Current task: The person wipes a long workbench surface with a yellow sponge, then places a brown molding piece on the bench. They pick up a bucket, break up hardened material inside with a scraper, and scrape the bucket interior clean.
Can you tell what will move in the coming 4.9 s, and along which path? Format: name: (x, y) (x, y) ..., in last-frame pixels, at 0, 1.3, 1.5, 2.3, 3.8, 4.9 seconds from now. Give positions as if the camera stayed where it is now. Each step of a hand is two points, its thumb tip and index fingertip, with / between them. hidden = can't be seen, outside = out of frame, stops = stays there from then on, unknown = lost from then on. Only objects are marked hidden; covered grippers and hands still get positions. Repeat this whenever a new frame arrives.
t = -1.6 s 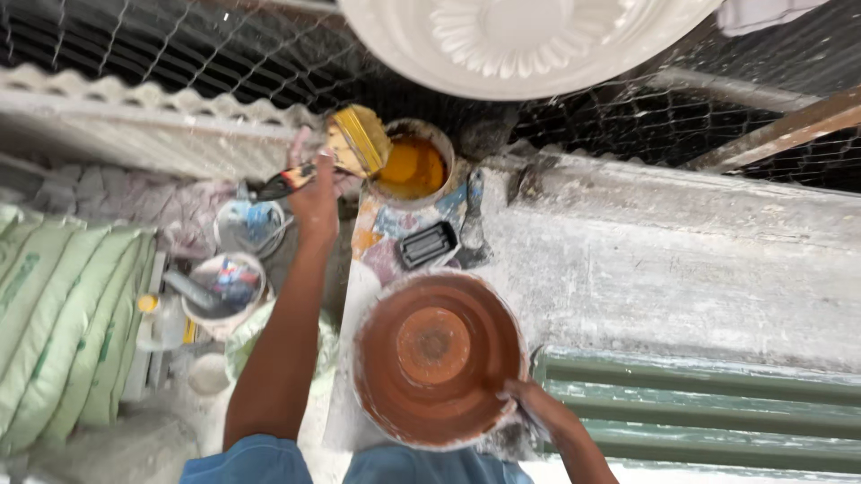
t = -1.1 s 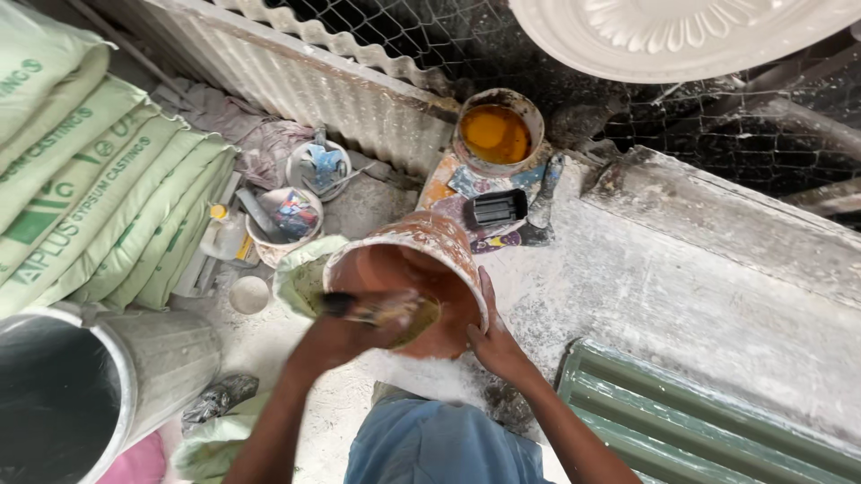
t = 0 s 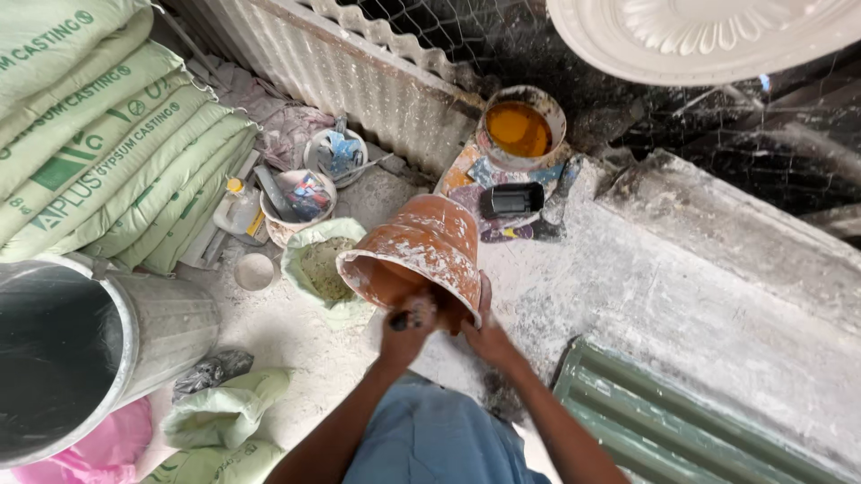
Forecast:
orange plastic bucket: (414, 258) (417, 262) (433, 261) (425, 264) (425, 268) (421, 287)
wide yellow paintbrush: (417, 312) (422, 325) (415, 291) (401, 296) (424, 293) (451, 312)
left hand: (418, 302)/(417, 289) (432, 313)/(427, 298) (426, 295)/(422, 283) (413, 295)/(408, 291) (454, 296)/(451, 277) (451, 295)/(455, 282)
right hand: (464, 322)/(489, 270) (461, 323)/(469, 296) (487, 312)/(498, 253) (470, 325)/(495, 279) (477, 295)/(495, 261) (446, 243)/(436, 222)

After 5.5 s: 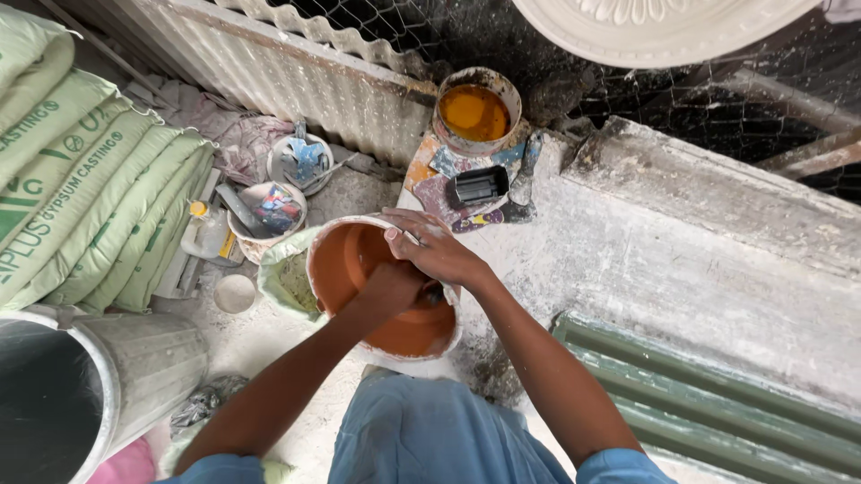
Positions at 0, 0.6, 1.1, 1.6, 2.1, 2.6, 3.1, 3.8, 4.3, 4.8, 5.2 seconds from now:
orange plastic bucket: (382, 288) (381, 268) (378, 260) (384, 264) (423, 286) (507, 358) (603, 461) outside outside outside outside
wide yellow paintbrush: (432, 293) (372, 258) (367, 255) (377, 272) (354, 241) (465, 119) (500, 114) hidden hidden hidden hidden
left hand: (420, 286)/(413, 283) (378, 270)/(374, 256) (352, 260)/(350, 252) (358, 271)/(361, 251) (353, 239)/(363, 236) (479, 126)/(478, 118) (505, 144)/(494, 136) outside outside outside outside
right hand: (392, 237)/(386, 217) (380, 196)/(384, 189) (379, 182)/(377, 179) (411, 194)/(409, 190) (477, 258)/(475, 244) (549, 405)/(552, 385) outside outside outside outside outside

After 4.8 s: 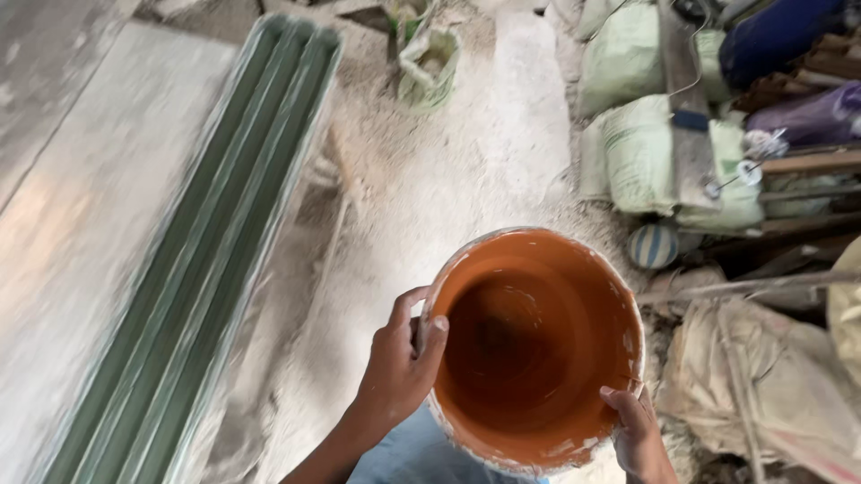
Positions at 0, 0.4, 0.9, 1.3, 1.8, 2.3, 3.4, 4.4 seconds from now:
orange plastic bucket: (534, 350) (556, 169) (592, 1) outside outside outside outside outside
left hand: (440, 323)/(426, 295) (490, 104)/(475, 102) outside outside outside outside outside outside
right hand: (615, 396)/(610, 370) (630, 208)/(621, 198) (649, 62)/(645, 62) outside outside outside outside outside

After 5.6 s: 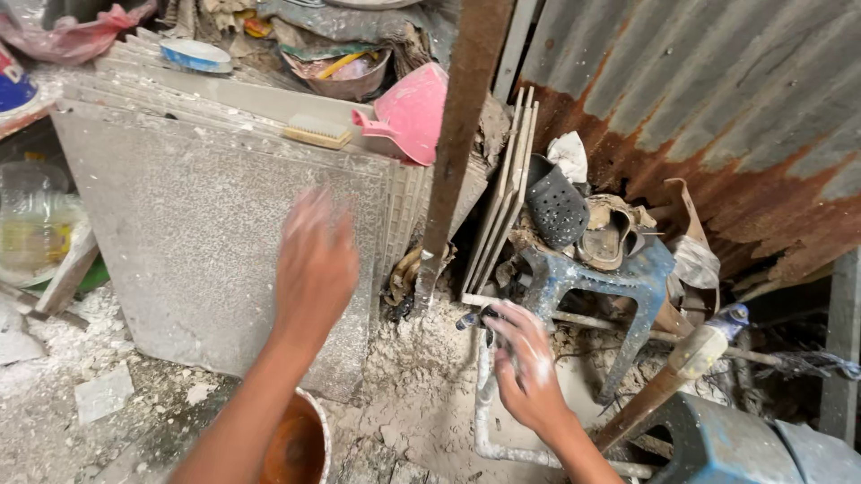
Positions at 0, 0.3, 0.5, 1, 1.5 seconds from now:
pink water dipper: (410, 116) (415, 116) (409, 88) (445, 383) (433, 349)
left hand: (341, 252)/(334, 220) (392, 130)/(392, 112) (361, 188)/(361, 159) (418, 383)/(412, 392) (429, 397)/(422, 406)
right hand: (505, 355)/(488, 332) (490, 347)/(472, 327) (488, 352)/(472, 335) (461, 330)/(469, 323) (451, 318)/(461, 305)

